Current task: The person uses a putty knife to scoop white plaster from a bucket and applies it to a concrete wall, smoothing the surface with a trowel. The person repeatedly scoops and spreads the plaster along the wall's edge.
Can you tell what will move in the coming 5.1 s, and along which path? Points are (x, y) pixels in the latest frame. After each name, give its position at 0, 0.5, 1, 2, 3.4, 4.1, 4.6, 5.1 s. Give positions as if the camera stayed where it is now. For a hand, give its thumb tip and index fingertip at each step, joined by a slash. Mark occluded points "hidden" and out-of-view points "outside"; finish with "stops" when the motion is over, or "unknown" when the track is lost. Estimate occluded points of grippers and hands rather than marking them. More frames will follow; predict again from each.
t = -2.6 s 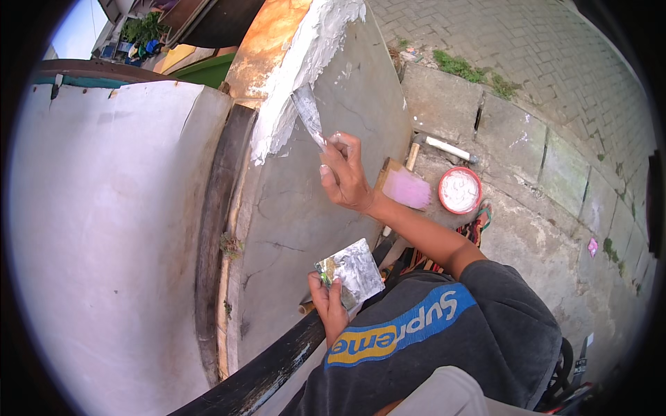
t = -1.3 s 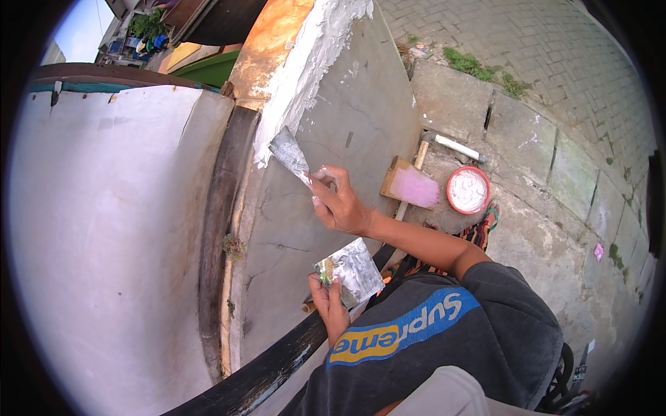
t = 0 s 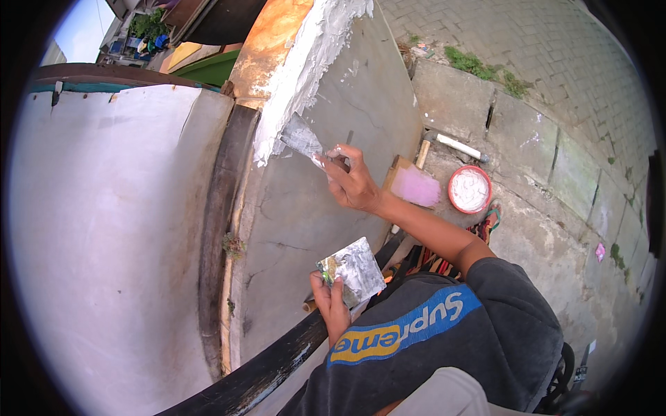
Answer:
putty knife with wooden handle: (314, 152) (326, 113) (324, 107) (415, 225) (468, 194) (483, 205) (474, 205) (465, 205)
flat rectangular metal scraper plate: (352, 272) (352, 273) (352, 273) (354, 231) (406, 222) (439, 293) stops
left hand: (338, 277)/(331, 270) (338, 277)/(331, 269) (339, 278)/(330, 269) (343, 230)/(345, 212) (391, 220)/(397, 215) (435, 288)/(438, 289) stops
right hand: (334, 175)/(315, 159) (340, 149)/(323, 128) (344, 137)/(325, 119) (443, 233)/(422, 229) (486, 189)/(471, 193) (487, 208)/(486, 207) (478, 205)/(479, 205) (469, 203)/(466, 201)

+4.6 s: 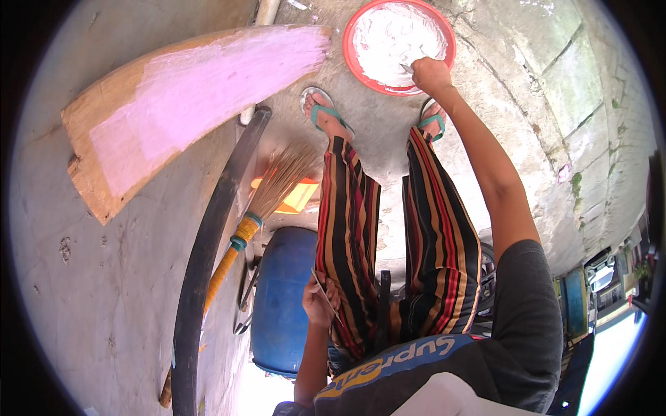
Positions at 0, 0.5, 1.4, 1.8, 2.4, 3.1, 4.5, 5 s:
putty knife with wooden handle: (409, 70) (388, 69) hidden hidden hidden hidden hidden hidden
flat rectangular metal scraper plate: (324, 292) (321, 294) (306, 336) hidden hidden hidden hidden hidden
left hand: (314, 282)/(322, 280) (311, 282)/(319, 280) (278, 343)/(286, 323) unknown
right hand: (418, 73)/(420, 73) (397, 68)/(392, 62) unknown

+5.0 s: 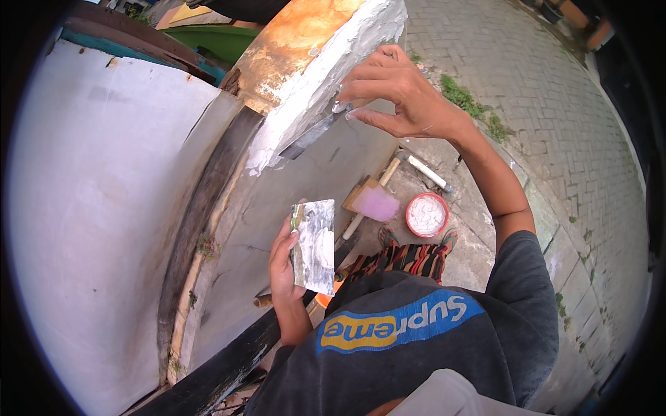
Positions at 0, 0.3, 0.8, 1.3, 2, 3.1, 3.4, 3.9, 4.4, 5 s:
putty knife with wooden handle: (326, 125) (334, 131) (379, 190) (392, 201) (330, 146) (329, 141) (341, 123) (332, 130) (341, 105) (329, 112)
flat rectangular metal scraper plate: (313, 246) (311, 247) (305, 236) (307, 251) (299, 252) (312, 246) (312, 247) (316, 244) (319, 244) (321, 243)
left hand: (295, 236)/(302, 206) (291, 235)/(298, 206) (283, 234)/(296, 205) (288, 235)/(304, 203) (279, 243)/(291, 212) (292, 233)/(301, 206) (291, 230)/(298, 208) (297, 226)/(306, 205) (298, 225)/(306, 205) (303, 233)/(314, 204)
right hand: (358, 116)/(347, 102) (368, 120)/(358, 114) (401, 186)/(389, 169) (405, 202)/(402, 189) (361, 147)/(355, 131) (357, 138)/(354, 124) (363, 123)/(358, 114) (359, 129)/(354, 113) (362, 101)/(358, 92) (353, 103)/(348, 94)

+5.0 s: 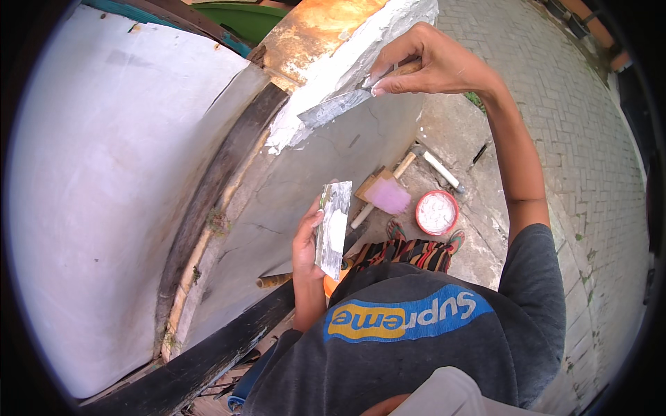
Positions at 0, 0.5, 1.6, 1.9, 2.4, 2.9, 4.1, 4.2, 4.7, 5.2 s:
putty knife with wooden handle: (356, 97) (374, 87) (388, 60) (401, 66) (384, 64) (391, 87) (397, 46) (403, 40) (379, 77) (387, 58)
left hand: (315, 217)/(329, 188) (317, 217)/(329, 189) (319, 211)/(329, 187) (321, 208)/(332, 185) (321, 212)/(332, 185) (323, 209)/(335, 183) (319, 204)/(331, 181) (320, 198)/(330, 180) stops
right hand: (381, 91)/(376, 81) (400, 81)/(396, 71) (411, 56)/(407, 47) (424, 60)/(420, 53) (404, 59)/(407, 53) (415, 74)/(419, 67) (424, 35)/(414, 27) (431, 31)/(425, 26) (403, 67)/(404, 64) (409, 49)/(409, 47)

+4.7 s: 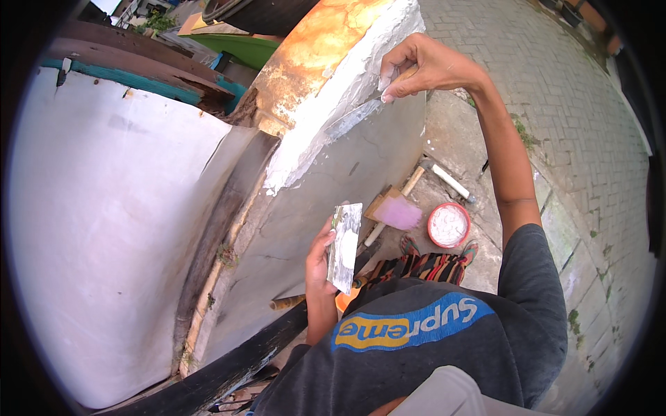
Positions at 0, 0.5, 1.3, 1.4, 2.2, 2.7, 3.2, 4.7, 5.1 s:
putty knife with wooden handle: (367, 108) (374, 87) (394, 59) (397, 54) (407, 76) (387, 75) (410, 42) (542, 184) (540, 200)
flat rectangular metal scraper plate: (344, 246) (342, 249) (343, 244) (343, 243) (345, 243) (346, 242) (348, 240) (468, 251) (477, 267)
left hand: (330, 226)/(338, 207) (326, 229)/(335, 211) (327, 224)/(337, 206) (326, 224)/(337, 206) (330, 224)/(339, 207) (332, 222)/(340, 206) (336, 226)/(345, 204) (458, 241)/(453, 213) (469, 260)/(460, 234)
right hand: (389, 96)/(392, 91) (394, 75)/(396, 72) (412, 49)/(414, 45) (414, 45)/(417, 41) (430, 61)/(432, 59) (406, 65)/(409, 62) (433, 32)/(430, 29) (557, 193)/(545, 182) (556, 206)/(547, 191)

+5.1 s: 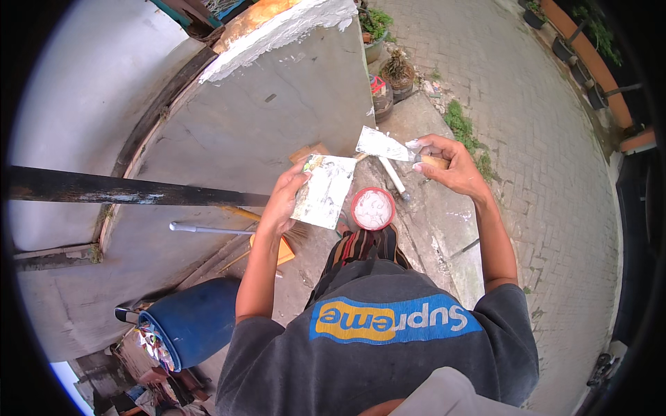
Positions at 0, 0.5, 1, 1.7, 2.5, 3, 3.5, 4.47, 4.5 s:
putty knife with wooden handle: (401, 153) (362, 72) (321, 10) (331, 10) (355, 8) (328, 87) (345, 89) (337, 121) (337, 122)
flat rectangular metal scraper plate: (324, 191) (309, 209) (301, 185) (298, 150) (296, 140) (286, 106) (296, 133) (307, 137) (306, 137)
left hand: (310, 174)/(319, 159) (295, 201)/(301, 190) (287, 175)/(294, 167) (286, 139)/(297, 130) (284, 129)/(296, 123) (274, 102)/(290, 95) (283, 113)/(295, 111) (292, 124)/(296, 120) (291, 124)/(295, 118)
right hand: (418, 165)/(413, 150) (383, 86)/(369, 71) (352, 14)/(324, 7) (358, 19)/(331, 10) (366, 28)/(354, 13) (344, 102)/(331, 87) (370, 96)/(349, 89) (363, 130)/(347, 123) (363, 131)/(346, 123)

